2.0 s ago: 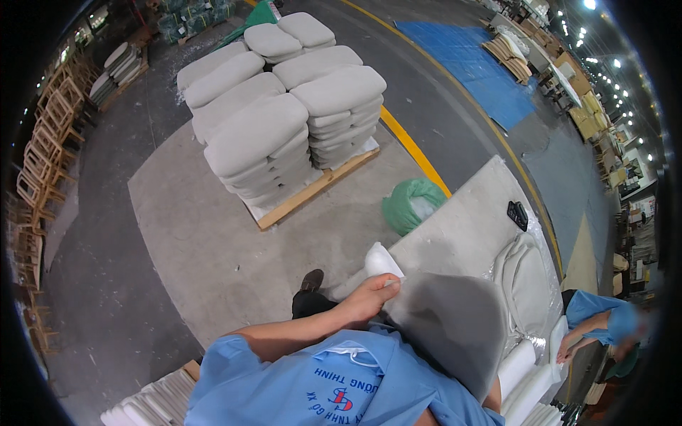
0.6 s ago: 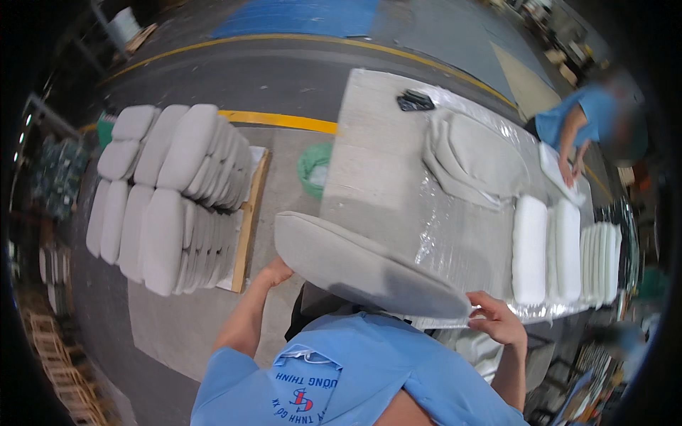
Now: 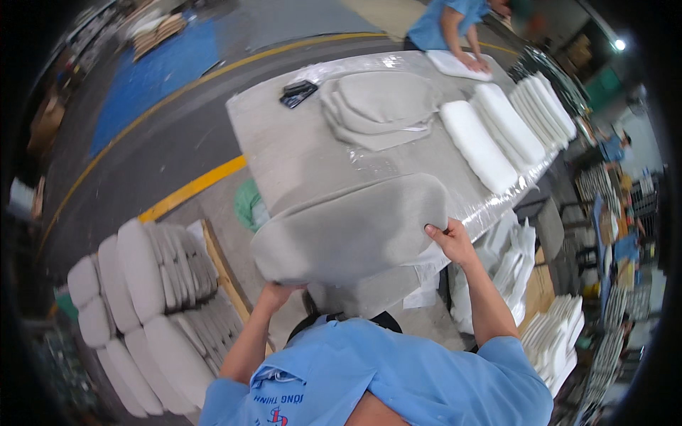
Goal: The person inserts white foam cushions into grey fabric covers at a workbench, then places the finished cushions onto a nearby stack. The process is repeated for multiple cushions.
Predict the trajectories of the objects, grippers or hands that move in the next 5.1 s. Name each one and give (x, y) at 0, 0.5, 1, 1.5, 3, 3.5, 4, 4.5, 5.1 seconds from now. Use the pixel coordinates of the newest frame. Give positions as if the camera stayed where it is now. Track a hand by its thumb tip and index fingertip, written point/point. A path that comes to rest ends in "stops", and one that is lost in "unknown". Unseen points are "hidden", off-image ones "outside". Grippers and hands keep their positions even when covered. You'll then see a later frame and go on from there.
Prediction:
foam cushion in grey fabric cover: (352, 231) (332, 267) (359, 294) (372, 305) (363, 304) (362, 295) (367, 286) (378, 289) (371, 287)
left hand: (302, 286)/(299, 276) (278, 288)/(277, 276) (337, 260)/(345, 238) (393, 290)/(404, 275) (384, 301)/(392, 294) (400, 286)/(391, 285) (406, 277)/(398, 276) (423, 295)/(424, 294) (414, 303)/(405, 298)
right hand: (426, 229)/(423, 230) (411, 275)/(415, 265) (414, 303)/(421, 290) (417, 303)/(424, 289) (410, 321)/(407, 312) (403, 322)/(408, 312) (409, 308)/(420, 298) (414, 303)/(428, 297) (405, 307)/(413, 297)

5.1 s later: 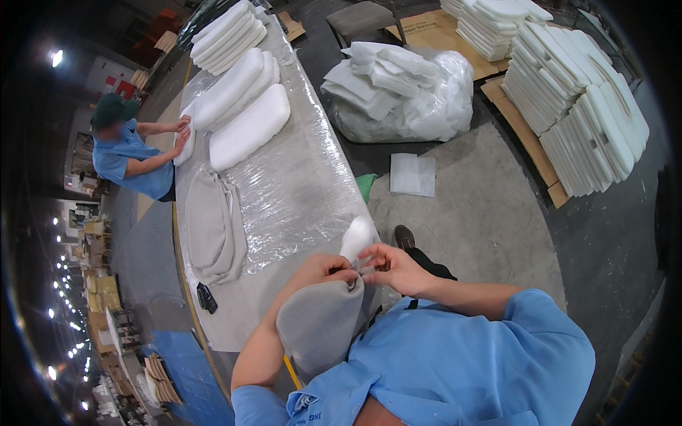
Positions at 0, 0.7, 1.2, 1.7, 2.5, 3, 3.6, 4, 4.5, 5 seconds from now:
foam cushion in grey fabric cover: (323, 321) (324, 318) (328, 298) (338, 273) (349, 275) (365, 297) (373, 294) (349, 323) (279, 271) (350, 305)
left hand: (353, 275)/(351, 279) (358, 268)/(349, 270) (361, 246)/(352, 243) (364, 221)/(354, 228) (370, 220)/(365, 234) (351, 257)/(355, 266) (341, 288)/(342, 292) (321, 355)/(324, 355) (288, 304)/(284, 296) (334, 285)/(343, 287)
right hand: (364, 277)/(358, 262) (360, 269)/(358, 278) (366, 246)/(365, 247) (366, 221)/(368, 226) (374, 231)/(375, 239) (382, 231)/(379, 232) (387, 214)/(379, 212) (375, 281)/(340, 289) (323, 271)/(305, 251) (378, 332)/(375, 324)

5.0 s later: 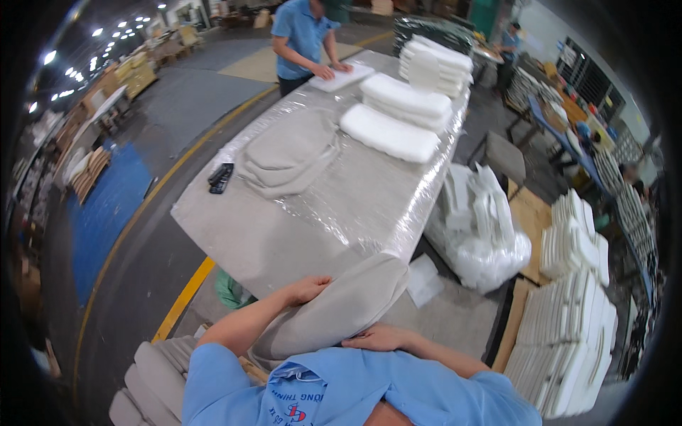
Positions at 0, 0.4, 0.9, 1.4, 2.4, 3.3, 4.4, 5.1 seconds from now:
foam cushion in grey fabric cover: (336, 309) (337, 317) (352, 324) (348, 326) (349, 322) (349, 307) (369, 316) (366, 334)
left hand: (336, 285)/(338, 293) (349, 287)/(344, 292) (364, 293)/(361, 291) (361, 289)/(361, 287) (371, 285)/(367, 284) (369, 271)/(369, 273) (374, 284)/(371, 283) (385, 300)/(373, 303)
right hand: (344, 346)/(339, 339) (403, 269)/(401, 267) (389, 286)/(389, 284) (394, 290)/(397, 293) (380, 274)/(377, 270) (387, 285)/(384, 277) (412, 287)/(390, 285) (413, 312)/(393, 306)

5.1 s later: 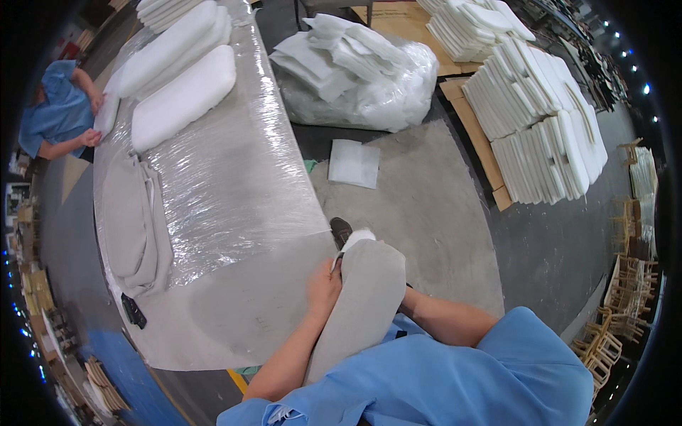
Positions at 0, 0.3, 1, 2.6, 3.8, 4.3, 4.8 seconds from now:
foam cushion in grey fabric cover: (357, 307) (366, 311) (367, 310) (351, 309) (353, 312) (360, 302) (367, 292)
left hand: (340, 260)/(334, 270) (347, 264)/(340, 273) (356, 253)/(348, 261) (344, 252)/(337, 264) (362, 239)/(350, 252) (358, 252)/(354, 261) (365, 258)/(362, 258)
right hand: (378, 242)/(354, 255) (384, 245)/(364, 258) (379, 252)/(363, 263) (369, 255)/(358, 258) (356, 266)/(354, 264) (385, 241)/(380, 241) (396, 263)/(393, 263)

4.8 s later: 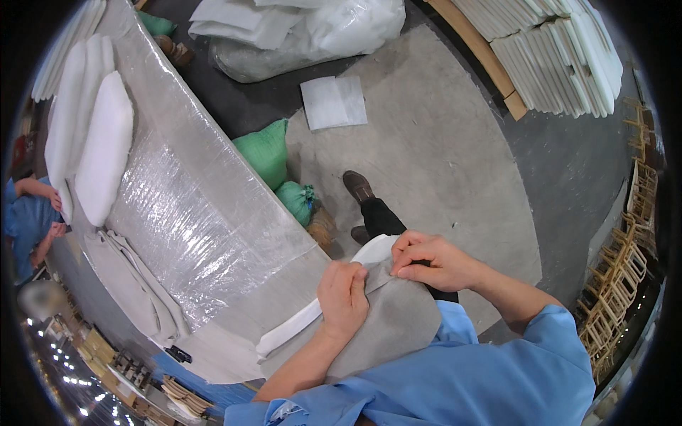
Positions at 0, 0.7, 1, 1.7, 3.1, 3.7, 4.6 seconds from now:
foam cushion in grey fabric cover: (373, 319) (371, 322) (361, 323) (365, 324) (384, 306) (385, 306) (379, 308)
left hand: (364, 270)/(361, 270) (366, 265)/(363, 267) (393, 291)/(389, 289) (397, 300)/(392, 299) (386, 226)/(375, 237) (388, 234)/(379, 236) (394, 243)/(387, 239)
right hand: (403, 276)/(399, 275) (395, 262)/(384, 254) (399, 270)/(381, 260) (393, 262)/(397, 259) (394, 226)/(400, 232) (402, 234)/(400, 235) (396, 236)/(397, 238)

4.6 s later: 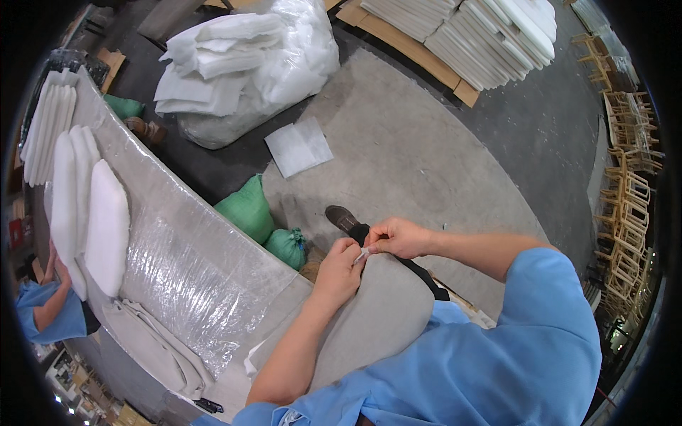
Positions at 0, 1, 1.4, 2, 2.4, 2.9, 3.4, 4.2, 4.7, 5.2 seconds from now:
foam cushion in grey fabric cover: (371, 317) (357, 310) (336, 326) (338, 310) (354, 313) (359, 302) (330, 352) (245, 347) (313, 357) (322, 345)
left hand: (366, 257)/(360, 255) (341, 239)/(340, 253) (321, 246)/(331, 257) (331, 246)/(327, 258) (331, 247)/(326, 257) (329, 245)/(326, 241) (288, 385)/(290, 366) (227, 355)/(234, 324) (290, 346)/(309, 332) (291, 265)/(297, 256)
right hand: (369, 250)/(371, 252) (350, 248)/(348, 254) (338, 245)/(338, 256) (332, 245)/(331, 257) (375, 233)/(355, 259) (349, 210)/(350, 242) (367, 290)/(342, 276) (311, 388)/(283, 371) (328, 330)/(328, 304) (334, 292)/(335, 289)

